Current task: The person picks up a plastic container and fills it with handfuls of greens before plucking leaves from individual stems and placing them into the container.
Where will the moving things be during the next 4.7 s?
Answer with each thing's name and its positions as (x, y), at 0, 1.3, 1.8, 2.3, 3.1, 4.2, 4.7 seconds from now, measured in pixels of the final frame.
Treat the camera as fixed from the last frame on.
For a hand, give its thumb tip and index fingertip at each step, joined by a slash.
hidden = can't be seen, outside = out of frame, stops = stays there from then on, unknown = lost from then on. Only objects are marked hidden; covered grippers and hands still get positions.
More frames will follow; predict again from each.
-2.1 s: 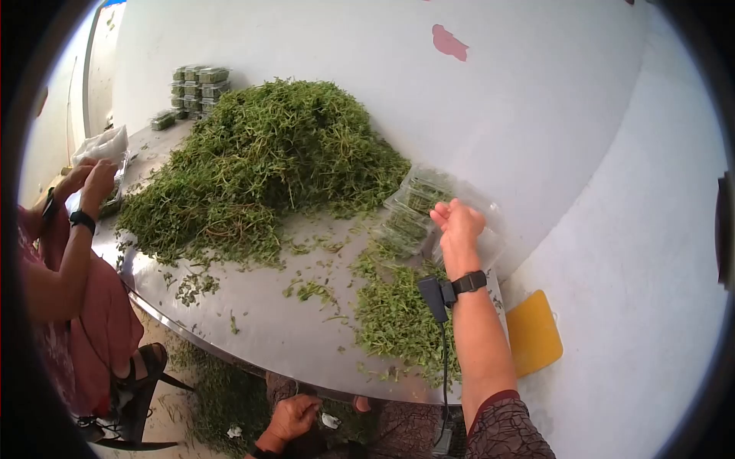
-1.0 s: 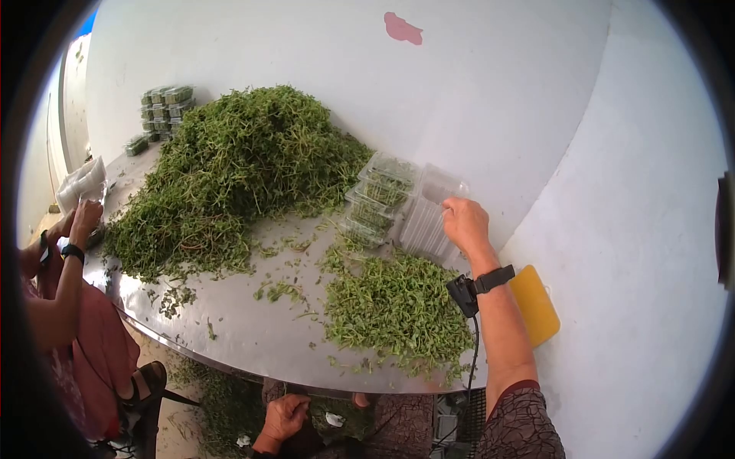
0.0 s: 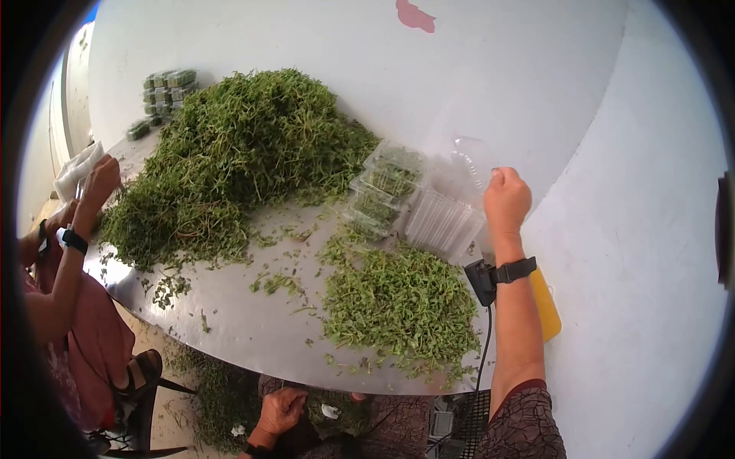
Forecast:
clear plastic clamshell container: (462, 172) (275, 351) (250, 335) (198, 306) (193, 269) (183, 264) (169, 273)
bunch of leafy green stems: hidden hidden hidden (238, 201) (238, 201) (265, 225) (249, 229)
left hand: (301, 400)/(304, 396) (275, 419)/(256, 404) (276, 393)/(266, 386) (222, 370)/(207, 359) (214, 343)/(198, 326) (204, 333)/(196, 325) (181, 342)/(177, 331)
right hand: (494, 174)/(492, 174) (326, 386)/(321, 370) (307, 383)/(298, 368) (268, 224)/(280, 171) (215, 193)/(221, 148) (289, 223)/(283, 220) (259, 234)/(258, 188)

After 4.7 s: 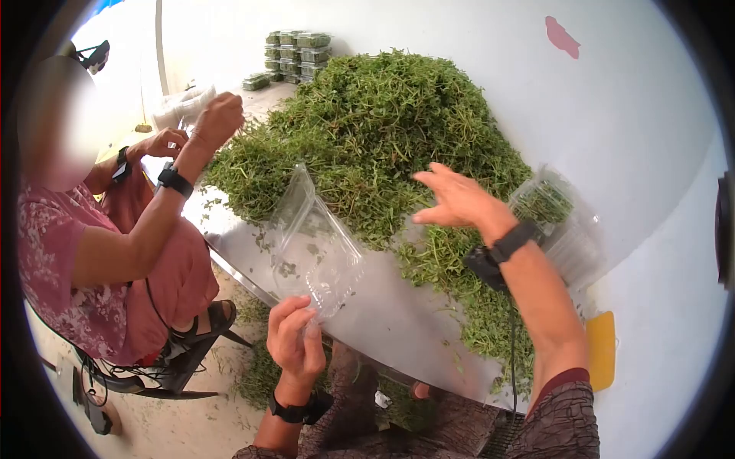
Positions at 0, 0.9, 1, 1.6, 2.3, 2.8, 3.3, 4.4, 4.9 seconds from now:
clear plastic clamshell container: (315, 244) (314, 253) (314, 253) (379, 263) (400, 272) stops
bunch of leafy green stems: (404, 216) (411, 242) (425, 256) (488, 308) stops
thin green sprig: hidden hidden hidden hidden hidden (520, 323) (550, 338) (476, 403) (452, 378)
left hand: (310, 321)/(309, 309) (311, 329)/(310, 319) (320, 330)/(320, 320) (371, 331)/(384, 316) (403, 338)/(416, 323) (402, 336)/(413, 318) (424, 335)/(436, 319) (474, 411)/(482, 397) (453, 380)/(459, 375)
right hand: (417, 224)/(420, 175) (439, 230)/(426, 222) (462, 245)/(451, 238) (525, 306)/(516, 303) (522, 356)/(525, 335) (517, 341)/(517, 342) (556, 335)/(553, 339) (470, 412)/(473, 406) (494, 398)/(494, 392)

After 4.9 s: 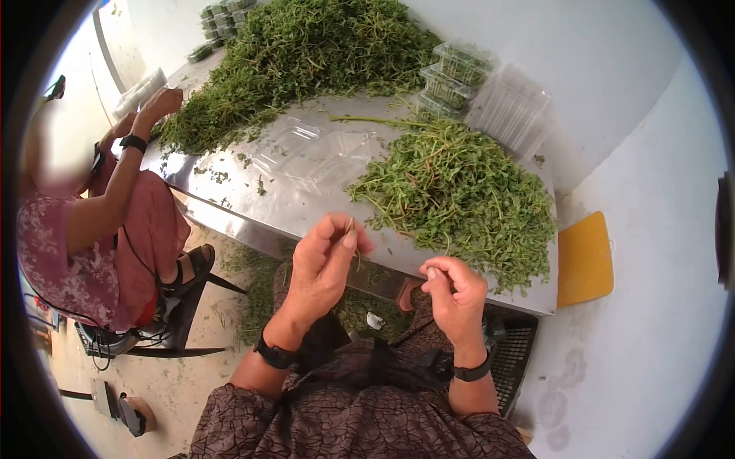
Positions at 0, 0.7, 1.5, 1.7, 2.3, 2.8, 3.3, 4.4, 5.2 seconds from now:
clear plastic clamshell container: (312, 158) (312, 158) (312, 158) (312, 158) (312, 158) (312, 158) (312, 158) (312, 158) (311, 177)
thin green sprig: (353, 235) (370, 196) (290, 219) (237, 229) (186, 119) (300, 128) (304, 142) (348, 200) (323, 194)
left hand: (354, 236)/(363, 232) (372, 216)/(383, 209) (309, 221)/(326, 219) (254, 227)/(273, 227) (184, 116)/(204, 116) (289, 130)/(297, 135) (285, 149)/(295, 142) (319, 212)/(316, 207) (306, 175)/(307, 157)
right hand: (428, 270)/(427, 263) (428, 268)/(427, 264) (427, 276)/(427, 270) (427, 277)/(427, 271) (424, 281)/(422, 277) (426, 274)/(421, 270) (428, 272)/(424, 270) (365, 246)/(359, 207) (349, 241)/(342, 220)

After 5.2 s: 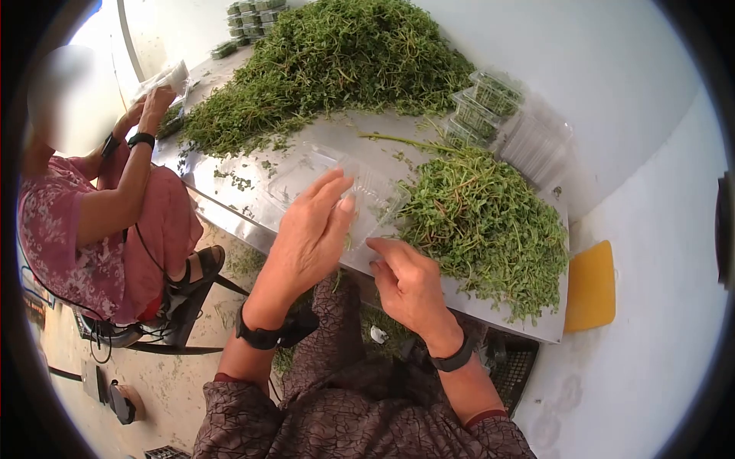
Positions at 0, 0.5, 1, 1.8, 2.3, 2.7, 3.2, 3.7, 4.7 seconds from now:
clear plastic clamshell container: (339, 195) (332, 182) stops
thin green sprig: (354, 216) (331, 200) stops
leafy green sprig: hidden hidden hidden (504, 187) (510, 214) (495, 233) (460, 254) (421, 286) (415, 301)
left hand: (344, 199)/(344, 178) (349, 259)/(355, 239) (353, 243)/(356, 214) (350, 244)/(356, 213) (352, 240)/(357, 202) (352, 234)/(346, 191) (422, 261)/(432, 233) (400, 263)/(438, 266) (404, 288)/(425, 268)
right hand: (378, 265)/(373, 245) (404, 276)/(408, 252) (491, 223)/(499, 196) (510, 190)/(504, 181) (515, 214)/(510, 201) (501, 233)/(496, 224) (470, 260)/(471, 247) (422, 312)/(437, 279) (423, 321)/(442, 291)

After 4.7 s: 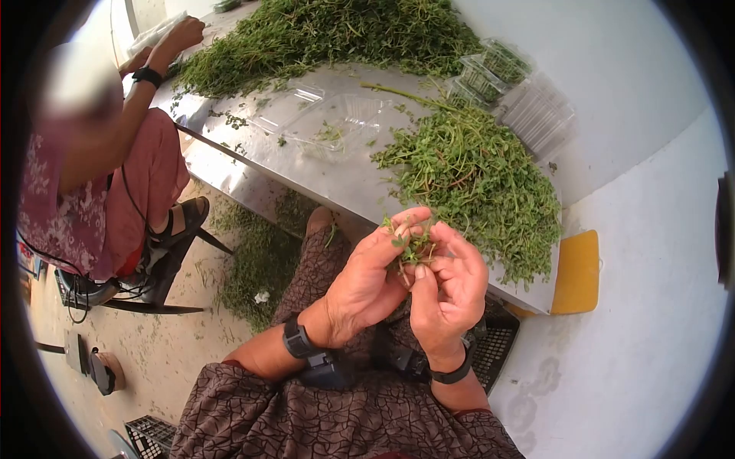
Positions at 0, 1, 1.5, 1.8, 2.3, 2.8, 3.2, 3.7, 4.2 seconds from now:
leafy green sprig: (412, 247) (398, 225) (264, 100) (305, 67) (358, 132) stops
small clump of leafy greens: hidden hidden hidden hidden hidden hidden hidden (458, 163) (489, 182)
left hand: (405, 226)/(426, 211) (398, 206)/(409, 195) (271, 82)/(289, 50) (324, 56)/(330, 50) (334, 85)/(333, 99) (342, 181)/(347, 159) (352, 175)/(350, 149) (355, 183)/(363, 157) (358, 191)/(362, 161)
right hand: (421, 266)/(445, 233) (427, 262)/(446, 235) (431, 262)/(435, 243) (424, 262)/(422, 248) (425, 260)/(420, 251) (459, 245)/(457, 237) (465, 193)/(471, 173) (435, 168)/(446, 165) (494, 180)/(495, 175)

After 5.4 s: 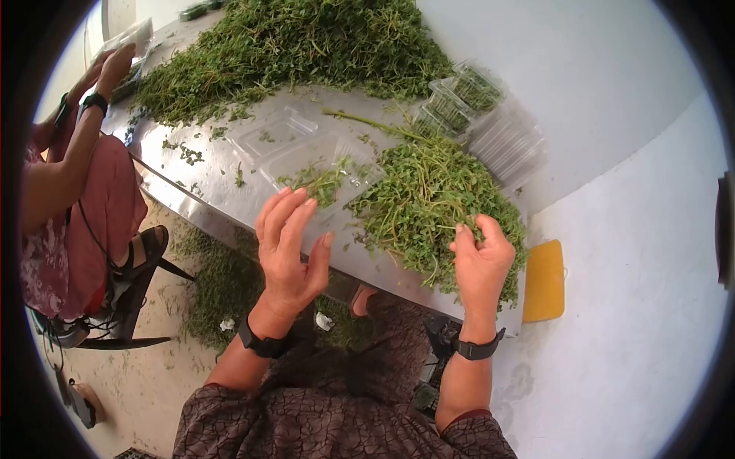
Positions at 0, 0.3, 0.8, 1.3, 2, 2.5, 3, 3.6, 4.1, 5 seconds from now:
clear plastic clamshell container: (307, 158) (307, 158) (307, 158) (307, 158) (307, 158) (307, 158) (307, 158) (317, 163) (320, 161) (321, 173)
small clump of leafy greens: (462, 224) (492, 216) (474, 197) (328, 176) (313, 176) (317, 172) (330, 181) stops
left hand: (318, 235)/(313, 203) (321, 231)/(317, 198) (318, 233)/(312, 203) (322, 241)/(313, 214) (323, 241)/(312, 218) (324, 236)/(312, 209) (312, 231)/(302, 211) (311, 230)/(302, 208) (308, 227)/(302, 205) (288, 232)/(289, 212)
right hand: (458, 228)/(464, 221) (492, 225)/(492, 218) (493, 207)/(489, 196) (400, 171)/(406, 154) (338, 196)/(336, 167) (341, 202)/(334, 175) (447, 217)/(457, 197) (467, 215)/(468, 219) (465, 217)/(475, 200) (461, 204)/(466, 213)

